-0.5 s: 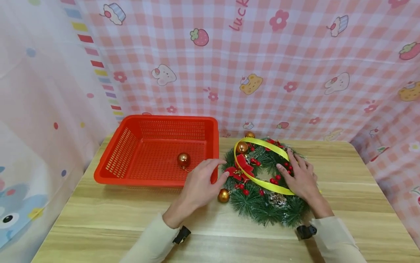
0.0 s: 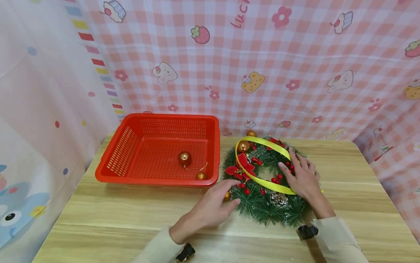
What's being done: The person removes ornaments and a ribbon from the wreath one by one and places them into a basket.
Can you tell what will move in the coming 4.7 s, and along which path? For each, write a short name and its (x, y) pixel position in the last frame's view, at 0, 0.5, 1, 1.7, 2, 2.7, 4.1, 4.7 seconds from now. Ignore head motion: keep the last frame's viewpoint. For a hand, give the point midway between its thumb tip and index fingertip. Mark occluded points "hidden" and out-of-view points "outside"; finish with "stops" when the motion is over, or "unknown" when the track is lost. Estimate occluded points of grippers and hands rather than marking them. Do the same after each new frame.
small shiny gold ball ornament: (226, 196) (226, 195) (226, 194) (228, 196) (232, 193) (236, 189) (238, 187) (223, 173)
left hand: (238, 188) (234, 185) (230, 184) (234, 189) (238, 187) (240, 185) (243, 180) (229, 166)

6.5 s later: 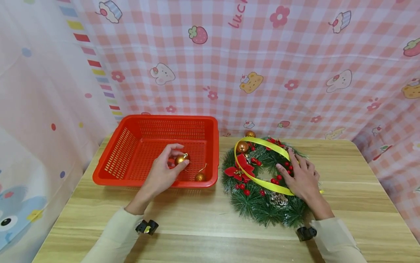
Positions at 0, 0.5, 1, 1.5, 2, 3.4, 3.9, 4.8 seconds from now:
small shiny gold ball ornament: (180, 161) (180, 161) (164, 169) (146, 176) stops
left hand: (187, 155) (187, 155) (196, 154) (217, 158) (219, 160) stops

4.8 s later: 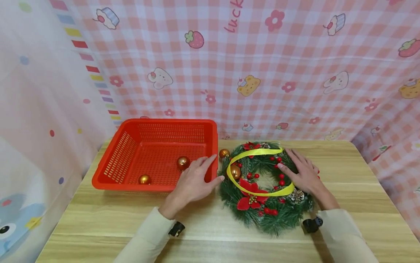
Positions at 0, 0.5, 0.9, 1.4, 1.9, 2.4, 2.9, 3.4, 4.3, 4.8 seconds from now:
large shiny copper ball ornament: (234, 172) (235, 173) (237, 175) (238, 175) (243, 171) (248, 169) (251, 168) (252, 168) (253, 167) (243, 161)
left hand: (219, 163) (240, 166) (246, 169) (241, 171) (246, 167) (252, 164) (253, 163) (254, 165) (255, 162) (245, 158)

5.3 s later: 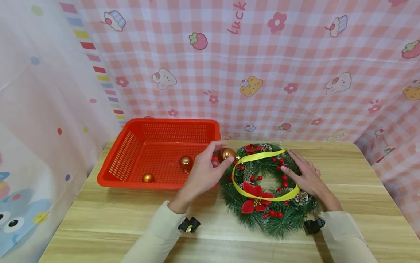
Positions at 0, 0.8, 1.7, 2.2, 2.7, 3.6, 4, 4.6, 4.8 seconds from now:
large shiny copper ball ornament: (228, 155) (201, 157) (188, 158) hidden hidden hidden hidden hidden hidden
green Christmas wreath with yellow ribbon: (269, 188) (269, 188) (269, 188) (269, 188) (268, 185) (266, 184) (267, 181) (273, 180) (272, 180)
left hand: (229, 151) (202, 153) (191, 154) (206, 158) (221, 160) stops
right hand: (281, 157) (281, 157) (281, 157) (281, 156) (288, 154) (282, 172) (285, 168) (292, 161) (295, 163)

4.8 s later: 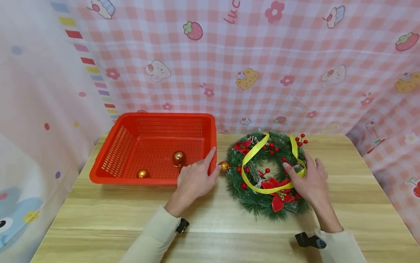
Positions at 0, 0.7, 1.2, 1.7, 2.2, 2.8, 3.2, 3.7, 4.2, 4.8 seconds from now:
textured gold ball ornament: (224, 167) (224, 167) (224, 167) (224, 167) (224, 167) (233, 191) (232, 190) (232, 189) (236, 188) (242, 189)
left hand: (217, 155) (217, 155) (216, 155) (216, 156) (233, 172) (239, 183) (236, 183) (236, 183) (238, 183) (244, 183)
right hand: (290, 156) (285, 152) (281, 151) (280, 152) unknown

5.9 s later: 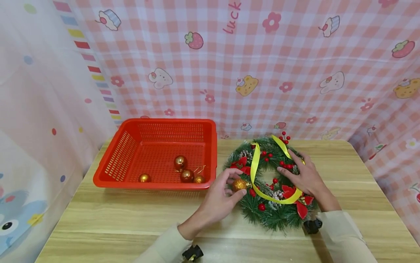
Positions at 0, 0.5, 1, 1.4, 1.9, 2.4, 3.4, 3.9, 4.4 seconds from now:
textured gold ball ornament: (239, 185) (226, 172) (206, 161) (196, 156) (181, 156) (172, 158) (152, 165) stops
left hand: (242, 179) (230, 167) (210, 155) (200, 152) (186, 150) (177, 152) (188, 157) (216, 166) (219, 167)

